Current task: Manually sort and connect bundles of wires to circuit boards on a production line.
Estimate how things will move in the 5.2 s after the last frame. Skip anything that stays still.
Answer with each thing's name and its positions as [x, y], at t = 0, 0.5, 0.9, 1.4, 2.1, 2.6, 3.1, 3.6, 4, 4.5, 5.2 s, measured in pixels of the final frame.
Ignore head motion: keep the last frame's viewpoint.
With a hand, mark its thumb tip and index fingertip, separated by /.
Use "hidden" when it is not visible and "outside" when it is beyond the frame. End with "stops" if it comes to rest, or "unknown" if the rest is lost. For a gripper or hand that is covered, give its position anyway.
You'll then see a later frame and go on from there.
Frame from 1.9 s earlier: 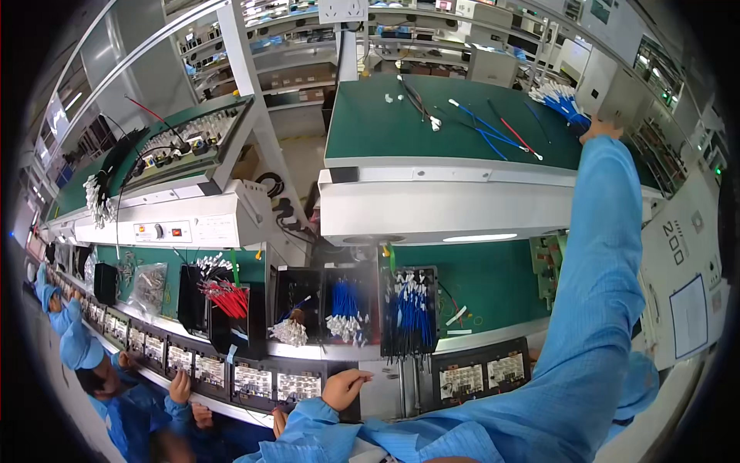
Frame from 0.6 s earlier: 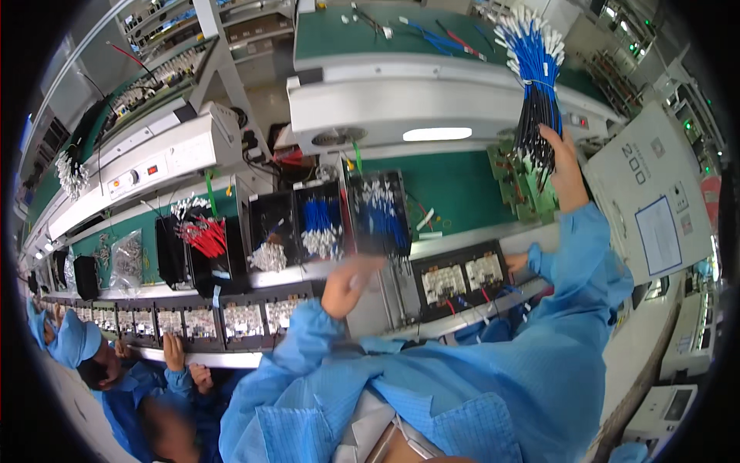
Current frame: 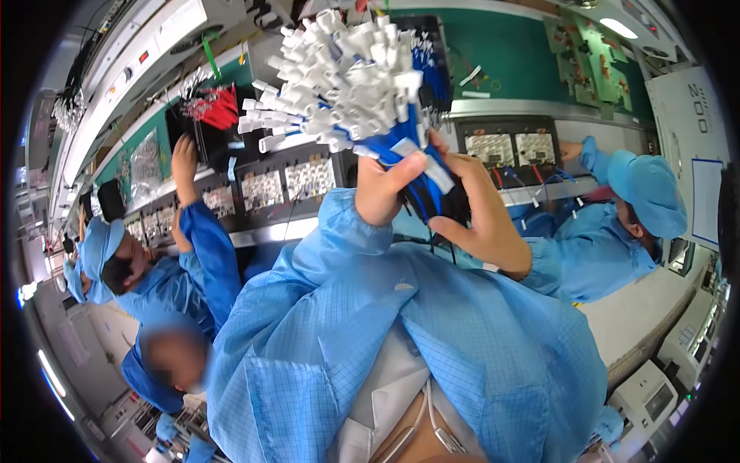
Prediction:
bundle of blue and black wires with white connectors: [399, 150] [373, 191] [379, 143] [403, 137] [367, 129] [360, 133] [384, 121] [405, 66] [413, 51] [427, 53] [413, 55]
single blue and black wire: hidden hidden hidden hidden hidden [396, 141] [380, 77] [410, 25] [421, 19] [441, 6] [447, 32]
left hand: [421, 158]/[427, 130] [349, 191]/[385, 141] [352, 148]/[368, 118] [343, 130]/[373, 102] [329, 122]/[396, 121] [337, 123]/[374, 109] [379, 117]/[403, 109] [405, 56]/[424, 61] [413, 40]/[427, 48] [436, 49]/[441, 48] [421, 46]/[426, 45]
right hand: [433, 223]/[446, 156] [380, 171]/[391, 157] [393, 209]/[402, 135] [443, 197]/[396, 146] [389, 132]/[402, 133] [432, 167]/[466, 170] [394, 56]/[422, 91] outside/[443, 23] [438, 8]/[457, 29] outside/[470, 11] [483, 15]/[482, 36]

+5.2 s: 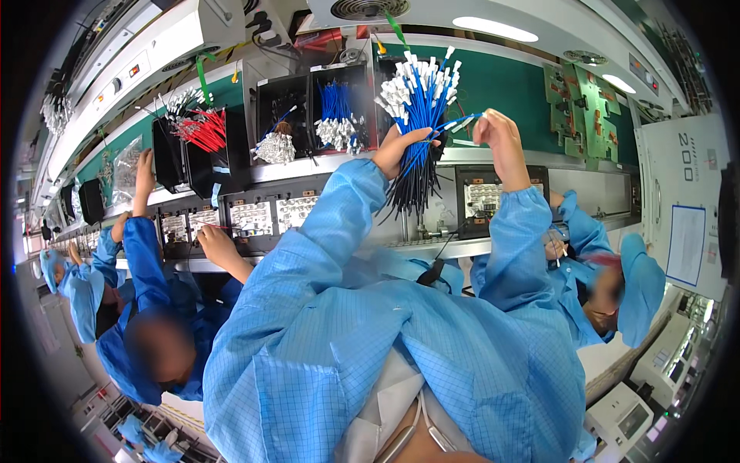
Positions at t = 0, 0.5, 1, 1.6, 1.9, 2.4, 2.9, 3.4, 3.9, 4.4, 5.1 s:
bundle of blue and black wires with white connectors: [417, 134] [420, 144] [420, 153] [411, 155] [408, 155] [406, 158] [407, 160] [403, 156] [397, 162] [393, 164] [402, 167]
single blue and black wire: [454, 123] [443, 162] [456, 152] [447, 146] [441, 149] [438, 153] [433, 162] [443, 170] [462, 147] [434, 149] [436, 127]
left hand: [427, 129]/[430, 123] [427, 147]/[430, 133] [430, 154]/[432, 138] [418, 154]/[416, 139] [418, 156]/[417, 140] [413, 166]/[416, 150] [415, 164]/[417, 150] [410, 164]/[409, 149] [404, 168]/[406, 151] [404, 169]/[409, 156] [412, 176]/[417, 160]
right hand: [491, 111]/[485, 132] [427, 152]/[428, 137] [437, 149]/[441, 151] [429, 143]/[429, 149] [422, 150]/[419, 152] [418, 153]/[415, 157] [415, 163]/[414, 169] [420, 167]/[415, 173] [475, 144]/[465, 145] [424, 148]/[416, 156] [419, 152]/[422, 166]

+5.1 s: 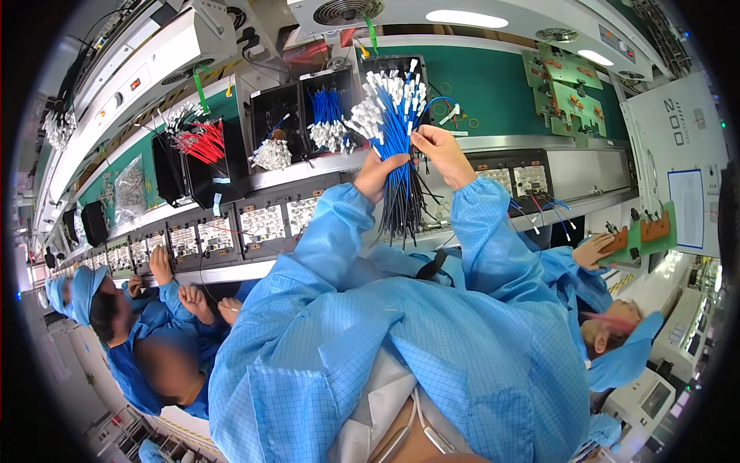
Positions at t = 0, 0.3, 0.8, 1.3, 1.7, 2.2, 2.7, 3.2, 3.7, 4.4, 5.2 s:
bundle of blue and black wires with white connectors: [397, 150] [395, 151] [394, 150] [392, 151] [393, 133] [408, 113] [417, 112] [412, 111] [403, 99] [411, 106] [411, 106]
single blue and black wire: [425, 109] [454, 111] [457, 138] [438, 197] [493, 169] [502, 178] [498, 166] [416, 128] hidden hidden hidden
left hand: [407, 157]/[411, 143] [403, 154]/[409, 145] [399, 151]/[406, 143] [399, 146]/[400, 135] [400, 129]/[400, 119] [407, 98]/[414, 103] [399, 74]/[406, 81] [403, 79]/[402, 81] [410, 93]/[395, 92] [291, 117]/[287, 116] [269, 121]/[267, 119]
right hand: [412, 134]/[416, 147] [420, 134]/[421, 140] [426, 141]/[424, 143] [415, 159]/[418, 159] [459, 137]/[465, 133] [478, 156]/[484, 154] [467, 157]/[467, 158] [420, 127]/[427, 134] [403, 118]/[410, 94] [410, 152]/[398, 141] [414, 178]/[404, 169]

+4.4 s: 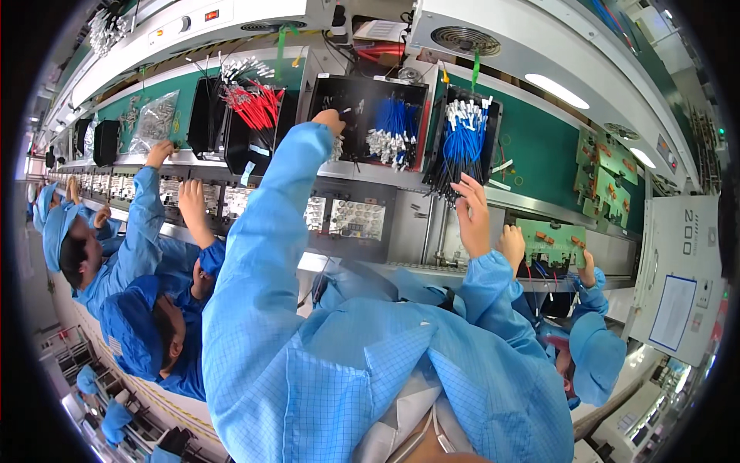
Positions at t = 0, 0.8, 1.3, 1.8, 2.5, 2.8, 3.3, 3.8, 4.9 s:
bundle of brown and black wires with white connectors: [331, 133] [331, 133] [339, 129] [329, 128] [340, 120] [351, 123] [440, 199] [481, 265] [466, 278]
left hand: [345, 115]/[340, 112] [318, 110]/[317, 106] [328, 123]/[323, 131] [334, 129]/[321, 126] [330, 105]/[341, 109] [338, 103]/[351, 114] [418, 174]/[422, 160] [466, 235]/[466, 208] [446, 241]/[462, 226]
right hand: [462, 199]/[455, 186] [452, 221]/[446, 210] [441, 225]/[435, 214] [441, 234]/[435, 223] [443, 239]/[437, 229] [449, 240]/[443, 230] [468, 216]/[458, 194] [471, 274]/[482, 246] [470, 260]/[485, 260]

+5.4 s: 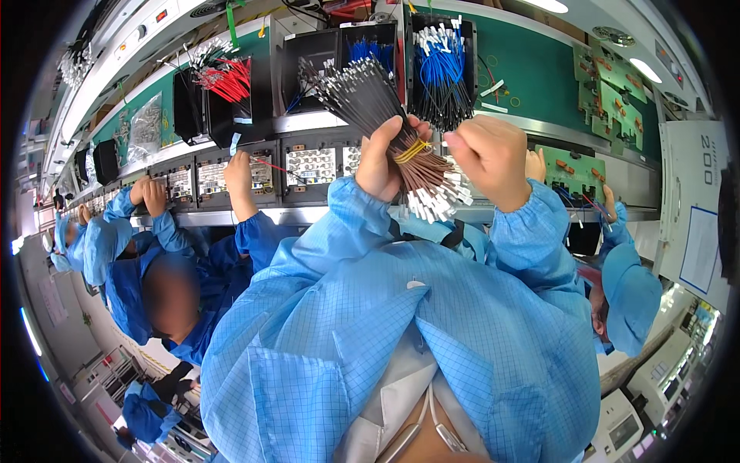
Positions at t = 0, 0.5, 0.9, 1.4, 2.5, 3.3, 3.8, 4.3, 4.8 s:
bundle of brown and black wires with white connectors: [408, 150] [407, 144] [394, 139] [400, 151] [408, 154] [405, 155] [390, 162] [387, 165] [383, 170]
single brown and black wire: hidden hidden [444, 151] [442, 143] hidden hidden hidden hidden [425, 183]
left hand: [395, 118]/[411, 121] [382, 105]/[409, 115] [352, 96]/[387, 107] [374, 109]/[401, 119] [382, 105]/[417, 124] [396, 124]/[405, 117] [367, 126]/[393, 130] [372, 136]/[377, 128] [346, 132]/[381, 135]
right hand: [450, 133]/[471, 144] [482, 130]/[494, 151] [493, 148]/[491, 170] [483, 119]/[484, 136] [452, 161]/[445, 152] [441, 160]/[439, 159] [433, 175]/[431, 173] [437, 184]/[435, 183] [459, 194]/[453, 194]

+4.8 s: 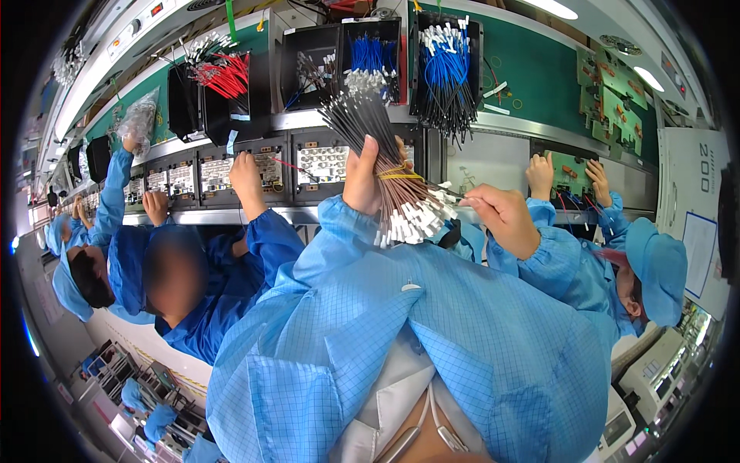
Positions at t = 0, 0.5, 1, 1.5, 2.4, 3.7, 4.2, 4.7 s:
bundle of brown and black wires with white connectors: [397, 175] [397, 184] [400, 185] [405, 187] [408, 193] [400, 188] [396, 187] [393, 188]
single brown and black wire: [439, 190] [450, 208] [459, 199] [457, 183] [483, 194] [486, 190] [484, 187] [452, 173]
left hand: [361, 135]/[394, 139] [363, 145]/[392, 149] [377, 149]/[398, 153] [385, 148]/[404, 152] [385, 149]/[416, 161] [390, 149]/[396, 148] [387, 148]/[388, 146] [383, 150]/[392, 154]
right hand: [472, 202]/[466, 202] [475, 223]/[468, 221] [468, 197]/[465, 191] [438, 202]/[442, 196] [470, 201]/[467, 199] [425, 198]/[436, 201] [423, 196]/[432, 198] [433, 178]/[437, 166]

